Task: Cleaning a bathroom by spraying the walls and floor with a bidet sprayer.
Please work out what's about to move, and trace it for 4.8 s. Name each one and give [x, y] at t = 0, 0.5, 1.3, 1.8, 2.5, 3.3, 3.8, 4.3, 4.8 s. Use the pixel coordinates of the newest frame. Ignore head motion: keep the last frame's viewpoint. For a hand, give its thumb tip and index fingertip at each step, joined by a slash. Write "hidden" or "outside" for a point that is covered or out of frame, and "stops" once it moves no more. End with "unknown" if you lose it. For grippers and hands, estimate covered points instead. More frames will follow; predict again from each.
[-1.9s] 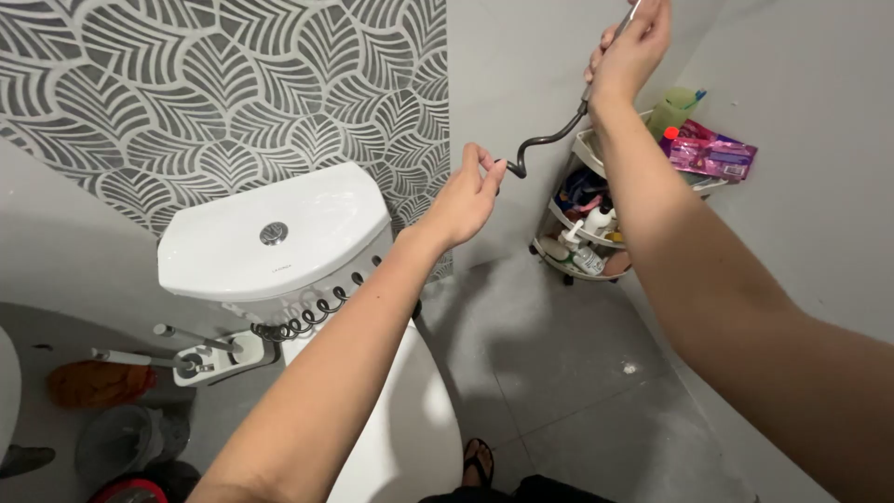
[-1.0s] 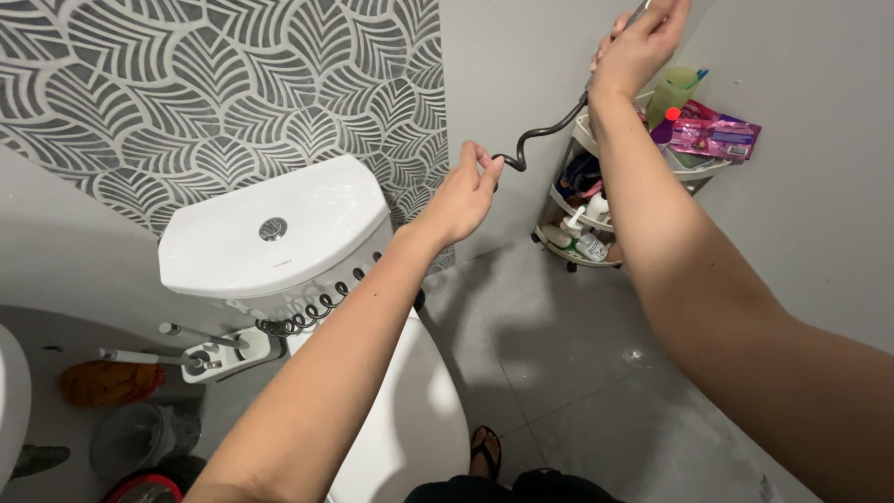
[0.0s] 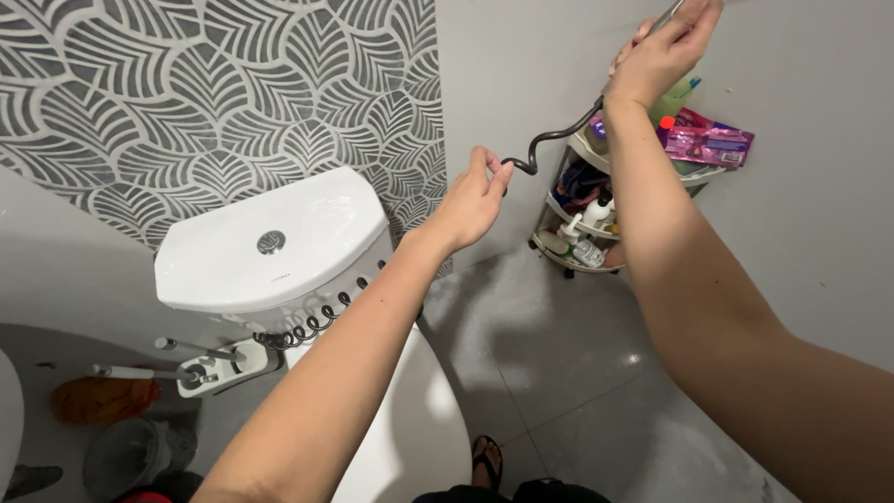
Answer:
chrome bidet sprayer with coiled black hose: [654, 28] [554, 111] [522, 259] [518, 253] [526, 267] [527, 242] [574, 145] [486, 136] [539, 84]
left hand: [509, 167]/[494, 171] [463, 219]/[449, 228] [504, 340]/[487, 328] [504, 330]/[485, 324] [510, 337]/[495, 316] [467, 325]/[451, 323] [464, 249]/[446, 246] [447, 169]/[443, 175] [536, 67]/[527, 127]
right hand: outside [576, 91]/[550, 100] [504, 251]/[514, 264] [500, 249]/[501, 252] [511, 259]/[512, 267] [533, 220]/[520, 230] [596, 120]/[572, 126] [502, 105]/[485, 113] [611, 166]/[599, 177]

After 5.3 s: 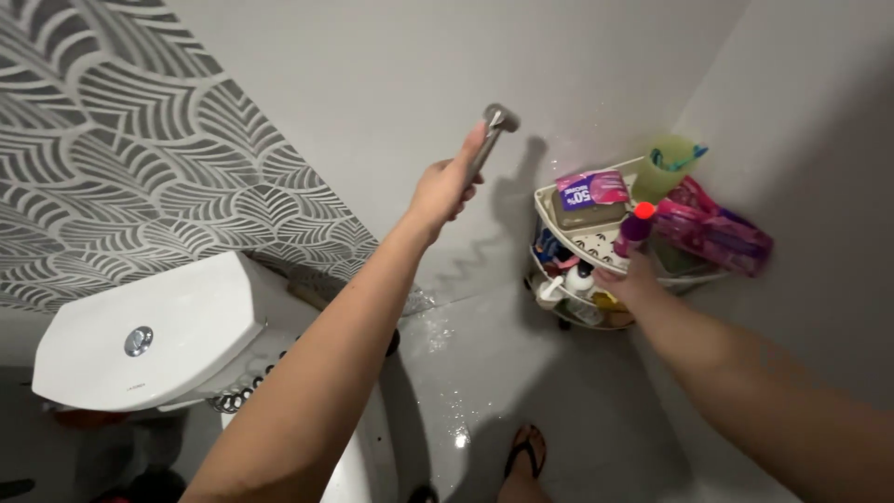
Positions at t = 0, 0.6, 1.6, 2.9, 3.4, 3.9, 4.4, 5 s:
chrome bidet sprayer with coiled black hose: [483, 147] [483, 173] [505, 165] [458, 161] [473, 160] [471, 150] [479, 148] [497, 151]
white tiered corner rack with toiletries: [608, 251] [604, 257] [619, 311] [599, 313] stops
left hand: [477, 131]/[477, 187] [478, 158]/[475, 206] [508, 162]/[499, 197] [461, 153]/[443, 187] [475, 150]/[461, 192] [468, 140]/[467, 187] [477, 138]/[472, 175] [497, 143]/[489, 187]
right hand: [624, 244]/[612, 246] [611, 262]/[604, 257] [609, 345]/[600, 339] [523, 371]/[520, 375] [530, 370]/[527, 374] [528, 372]/[525, 375] [529, 370]/[525, 374] [541, 380]/[537, 382]

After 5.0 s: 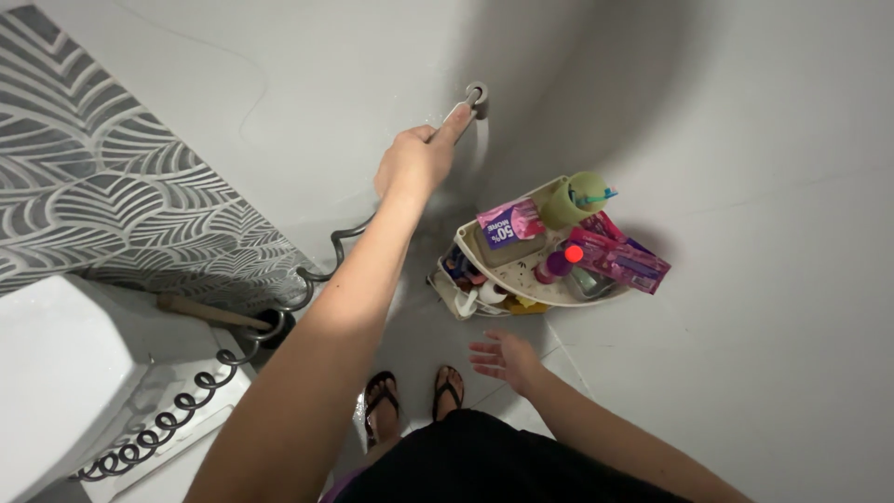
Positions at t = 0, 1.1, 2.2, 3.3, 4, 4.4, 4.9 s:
chrome bidet sprayer with coiled black hose: [460, 116] [468, 144] [474, 155] [467, 150] [461, 146] [453, 146] [438, 161]
left hand: [467, 109]/[447, 156] [474, 137]/[450, 176] [476, 150]/[454, 184] [471, 145]/[451, 187] [450, 158]/[451, 172] [446, 151]/[443, 173] [433, 165]/[426, 188]
right hand: [493, 332]/[485, 334] [526, 385]/[517, 385] [509, 351]/[499, 350] [497, 266]/[479, 261] [452, 139]/[440, 151] [441, 135]/[430, 154] [431, 148]/[418, 166]

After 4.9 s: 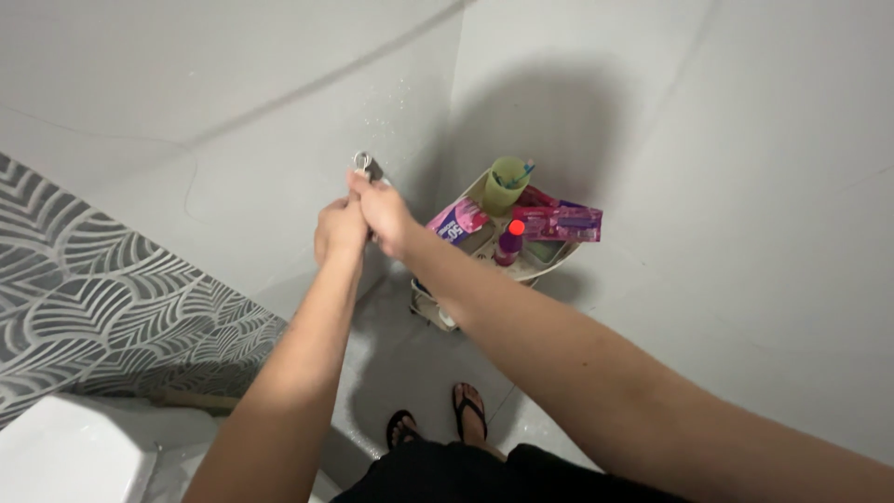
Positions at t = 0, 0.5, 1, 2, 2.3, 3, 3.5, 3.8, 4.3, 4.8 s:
chrome bidet sprayer with coiled black hose: [362, 180] [361, 179] [355, 179] [373, 237] [395, 276] [467, 284] [451, 267] [442, 261] [426, 268] [332, 367]
left hand: [357, 183]/[360, 207] [358, 183]/[355, 205] [354, 186]/[353, 208] [365, 243]/[369, 267] [390, 278]/[382, 303] [459, 291]/[459, 301] [443, 278]/[435, 286] [437, 268]/[431, 277] [421, 273]/[422, 288] [345, 366]/[324, 381]
right hand: [352, 171]/[347, 190] [352, 172]/[345, 186] [346, 174]/[337, 186] [362, 230]/[357, 242] [386, 271]/[380, 278] [461, 282]/[451, 289] [443, 265]/[435, 273] [438, 259]/[430, 267] [422, 263]/[414, 273] [424, 362]/[412, 370]

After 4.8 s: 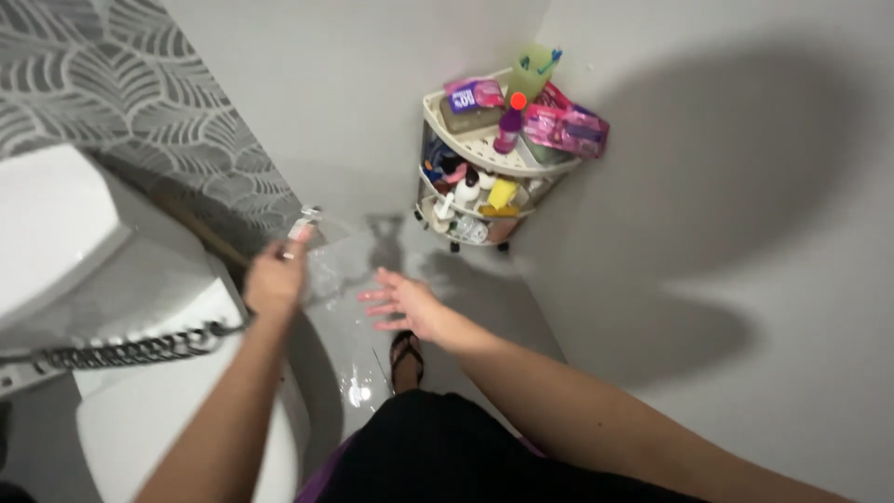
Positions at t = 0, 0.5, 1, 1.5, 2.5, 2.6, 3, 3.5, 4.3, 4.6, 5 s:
chrome bidet sprayer with coiled black hose: [299, 232] [319, 346] [294, 317] [225, 268] [161, 159] [137, 159] [109, 171] [123, 247] [200, 260] [235, 259] [346, 255]
left hand: [308, 232]/[289, 245] [329, 342]/[290, 351] [304, 323]/[277, 336] [225, 263]/[218, 308] [155, 149]/[155, 207] [132, 150]/[123, 206] [111, 160]/[79, 213] [130, 237]/[85, 280] [205, 255]/[175, 296] [245, 249]/[208, 282] [356, 249]/[322, 257]
right hand: [383, 266]/[374, 275] [456, 407]/[450, 406] [453, 408]/[445, 405] [352, 302]/[342, 300] [331, 188]/[322, 194] [338, 191]/[330, 196] [360, 229]/[351, 235] [358, 262]/[352, 266] [404, 290]/[398, 296] [446, 303]/[438, 309] [475, 300]/[465, 305]

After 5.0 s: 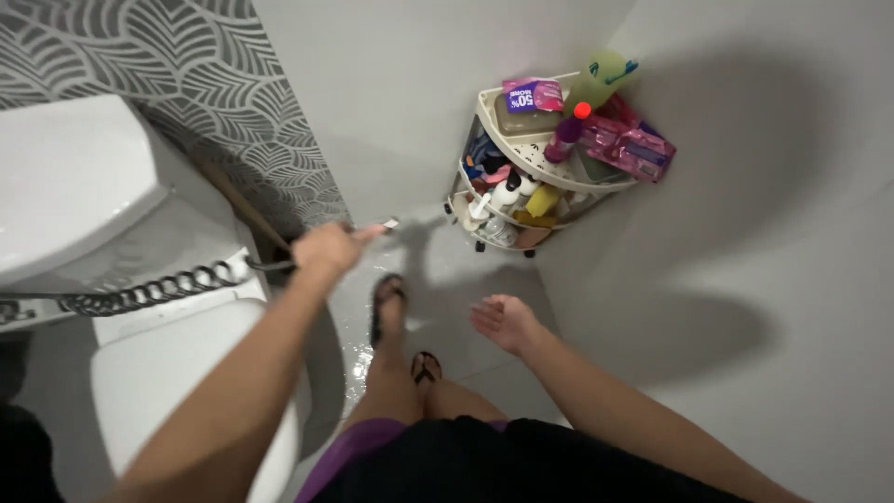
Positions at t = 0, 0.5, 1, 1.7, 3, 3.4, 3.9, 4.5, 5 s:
chrome bidet sprayer with coiled black hose: [373, 232] [390, 233] [332, 193] [310, 178] [415, 298] [495, 295] [568, 334] [608, 412] [611, 431]
left hand: [385, 228]/[349, 231] [387, 247]/[362, 249] [301, 162]/[305, 173] [375, 201]/[365, 219] [389, 240]/[400, 258] [452, 251]/[461, 268] [571, 308]/[561, 344] [629, 394]/[597, 421] [633, 414]/[603, 440]
right hand: [493, 297]/[482, 300] [389, 221]/[369, 232] [346, 157]/[329, 175] [316, 141]/[298, 163] [446, 269]/[416, 278] [527, 273]/[505, 272] [600, 327]/[585, 320] [651, 424]/[638, 406] [655, 444]/[637, 426]

